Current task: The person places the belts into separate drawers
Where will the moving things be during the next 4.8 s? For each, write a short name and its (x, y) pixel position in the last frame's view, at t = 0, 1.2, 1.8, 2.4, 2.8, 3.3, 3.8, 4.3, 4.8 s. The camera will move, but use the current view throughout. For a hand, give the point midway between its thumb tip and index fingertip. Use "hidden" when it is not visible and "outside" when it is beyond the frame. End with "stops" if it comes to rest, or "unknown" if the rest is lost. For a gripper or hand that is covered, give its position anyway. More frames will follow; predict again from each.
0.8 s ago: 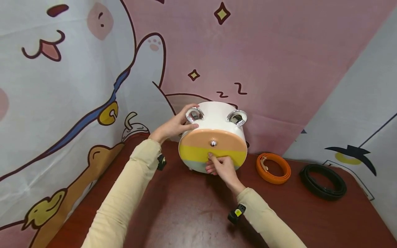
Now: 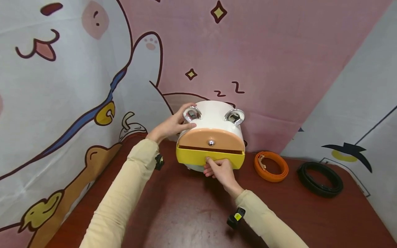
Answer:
yellow drawer: (210, 156) (211, 163) (211, 167) (211, 169) (211, 170) (211, 171) (211, 172) (211, 174) (210, 175)
right hand: (210, 163) (211, 175) (210, 178) (210, 181) (211, 184) (210, 186) (210, 188) (209, 192) (208, 194)

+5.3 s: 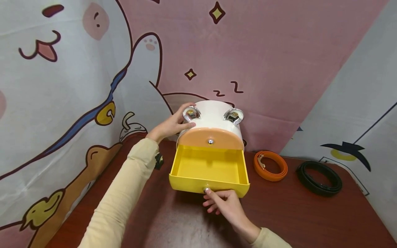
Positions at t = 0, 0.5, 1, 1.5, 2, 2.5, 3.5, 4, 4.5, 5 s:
coiled orange belt: (270, 166) (270, 166) (270, 166) (270, 166) (270, 166) (270, 166) (270, 166) (270, 166) (269, 170) (266, 176)
right hand: (209, 195) (218, 204) (234, 209) (249, 202) (264, 192) (277, 182) (290, 164) (289, 163) (286, 165) (281, 168)

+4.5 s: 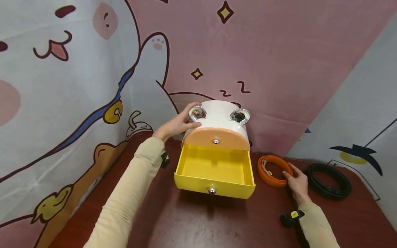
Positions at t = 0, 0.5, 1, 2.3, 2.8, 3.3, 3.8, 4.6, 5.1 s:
coiled orange belt: (275, 171) (272, 177) (271, 178) (274, 171) (276, 167) (276, 162) (278, 160) (267, 161) (255, 163)
right hand: (292, 167) (288, 170) (287, 169) (292, 159) (293, 153) (293, 148) (294, 144) (280, 144) (268, 145)

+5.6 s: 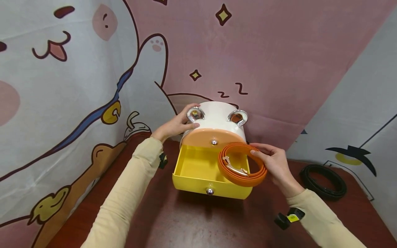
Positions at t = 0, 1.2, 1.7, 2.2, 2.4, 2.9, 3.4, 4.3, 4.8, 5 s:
coiled orange belt: (242, 164) (225, 165) (218, 165) (216, 164) (215, 166) stops
right hand: (255, 147) (239, 151) (234, 154) (234, 154) (233, 155) (231, 155) (232, 154) (229, 156) (230, 163) (230, 166)

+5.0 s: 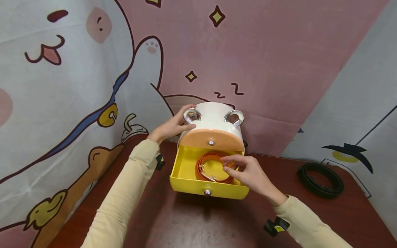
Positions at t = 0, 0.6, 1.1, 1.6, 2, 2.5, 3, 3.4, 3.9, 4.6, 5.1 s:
yellow drawer: (208, 185) (208, 185) (208, 185) (208, 185) (208, 185) (208, 185) (208, 185) (209, 186) (209, 183) (208, 175) (209, 170)
right hand: (226, 166) (223, 178) (219, 186) (216, 198) (213, 204) (211, 205) (209, 201) (209, 199) (208, 194) (209, 186) (209, 179)

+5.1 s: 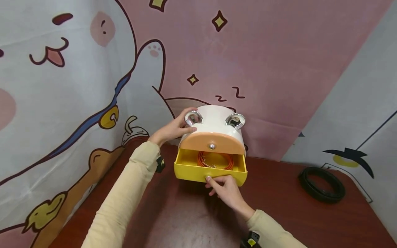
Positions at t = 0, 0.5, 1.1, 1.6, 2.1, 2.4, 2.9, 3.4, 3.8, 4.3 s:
yellow drawer: (210, 172) (211, 163) (211, 158) stops
right hand: (210, 182) (210, 173) (211, 167) (211, 165) (211, 164) (212, 164) (211, 163) (212, 163) (210, 170) (210, 177)

